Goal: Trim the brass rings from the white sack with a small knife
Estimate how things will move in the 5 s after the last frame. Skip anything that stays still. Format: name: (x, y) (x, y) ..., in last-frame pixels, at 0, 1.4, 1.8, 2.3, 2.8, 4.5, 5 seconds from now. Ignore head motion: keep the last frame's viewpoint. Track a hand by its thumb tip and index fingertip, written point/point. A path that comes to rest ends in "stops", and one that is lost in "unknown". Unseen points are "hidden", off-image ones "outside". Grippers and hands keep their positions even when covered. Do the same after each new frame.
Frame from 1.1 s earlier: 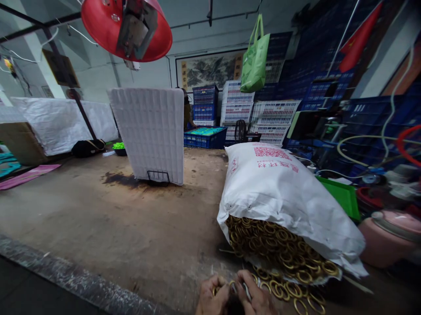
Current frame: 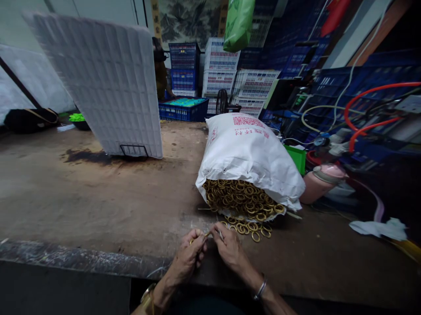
small knife with white-wrapped handle: (220, 234) (223, 223) (225, 228) (221, 235) (219, 233) (232, 233) (231, 240)
first handful of brass rings: (191, 242) (194, 248) (196, 250) (196, 251) (195, 242) (166, 309) hidden
brass ring: hidden hidden (216, 231) (209, 236) (206, 237) hidden hidden
left hand: (206, 234)/(203, 243) (199, 233)/(201, 233) (203, 235)/(200, 233) (202, 232)/(204, 235) (209, 235)/(207, 242) (181, 301)/(177, 310) unknown
right hand: (214, 232)/(211, 237) (226, 228)/(225, 221) (219, 226)/(216, 228) (212, 231)/(208, 233) (210, 229)/(210, 237) (231, 234)/(230, 228) (229, 242)/(229, 236)

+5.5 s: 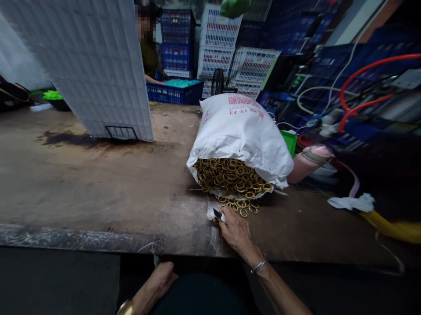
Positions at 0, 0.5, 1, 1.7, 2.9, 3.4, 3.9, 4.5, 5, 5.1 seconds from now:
small knife with white-wrapped handle: (220, 216) (211, 231) (210, 227) (202, 233) (218, 209) hidden hidden (218, 216) (207, 230) (206, 230)
brass ring: (216, 220) (198, 229) (198, 232) (198, 230) hidden hidden hidden hidden hidden hidden
left hand: (186, 261)/(186, 268) (196, 231)/(195, 231) (199, 230)/(200, 241) (200, 227)/(197, 237) unknown
right hand: (224, 219)/(220, 217) (203, 227)/(204, 231) (202, 223)/(203, 230) (210, 241)/(199, 234) (222, 220)/(223, 205) unknown

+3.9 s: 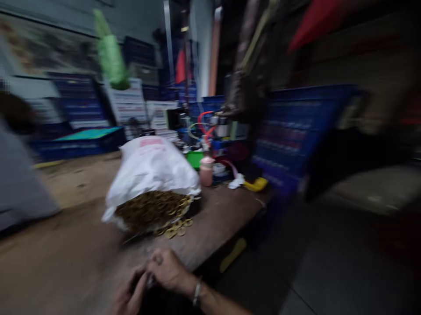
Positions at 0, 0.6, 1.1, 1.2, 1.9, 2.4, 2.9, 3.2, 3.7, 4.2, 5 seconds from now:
small knife with white-wrapped handle: hidden (149, 253) (143, 277) (143, 277) (163, 237) (161, 238) (145, 253) (133, 264) (134, 261) (138, 269) (153, 238)
second handful of brass rings: hidden hidden hidden hidden (120, 298) (117, 298) hidden hidden hidden hidden (108, 310)
brass ring: hidden hidden hidden hidden hidden (153, 232) (118, 268) (119, 272) (119, 274) (123, 273) hidden
right hand: (147, 268)/(146, 270) (139, 263)/(142, 273) (150, 280)/(139, 284) (150, 280)/(140, 284) (166, 240)/(163, 234) (157, 239)/(155, 242) unknown

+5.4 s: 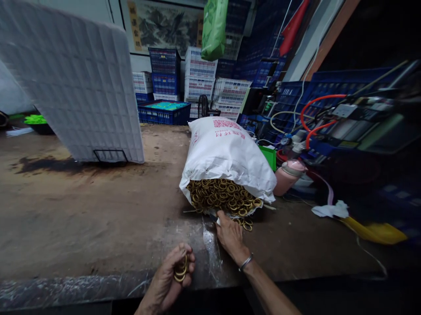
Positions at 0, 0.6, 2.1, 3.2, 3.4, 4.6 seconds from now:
small knife with white-wrapped handle: (218, 220) (205, 231) (195, 250) (209, 230) (206, 235) (204, 239)
brass ring: hidden (196, 244) (187, 246) hidden hidden hidden
left hand: (186, 249)/(188, 250) (192, 247)/(194, 240) (190, 248)/(186, 255) (186, 245)/(186, 251) (191, 243)/(190, 247) (190, 245)/(191, 259)
right hand: (220, 222)/(218, 219) (196, 240)/(196, 243) (201, 257)/(191, 255) (212, 233)/(208, 229) (203, 237)/(199, 239) (195, 237)/(196, 247)

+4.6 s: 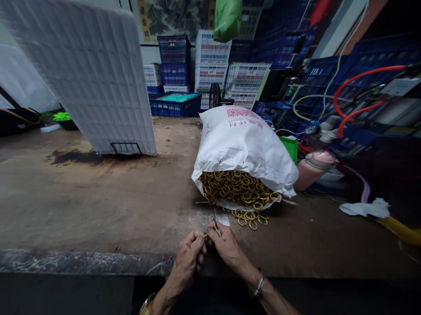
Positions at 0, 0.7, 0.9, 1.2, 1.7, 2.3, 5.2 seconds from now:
small knife with white-wrapped handle: (217, 229) (212, 237) (239, 221) (238, 214) (231, 222) (217, 224) hidden
second handful of brass rings: hidden hidden (197, 258) (198, 257) (199, 251) (195, 239) hidden
brass ring: hidden hidden hidden hidden (220, 223) (204, 227) hidden
left hand: (203, 234)/(204, 247) (204, 239)/(203, 249) (205, 238)/(206, 247) (204, 237)/(207, 241) (207, 231)/(206, 232) (207, 230)/(208, 234) unknown
right hand: (208, 227)/(209, 237) (222, 242)/(213, 234) (241, 226)/(236, 218) (239, 215)/(239, 208) (224, 217)/(225, 220) (207, 221)/(210, 227) unknown

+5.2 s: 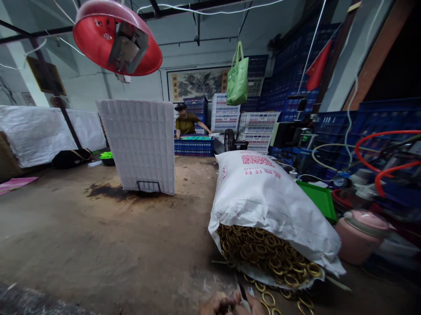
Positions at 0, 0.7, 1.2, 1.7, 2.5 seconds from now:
small knife with white-wrapped handle: hidden hidden (243, 294) (246, 293) (239, 304)

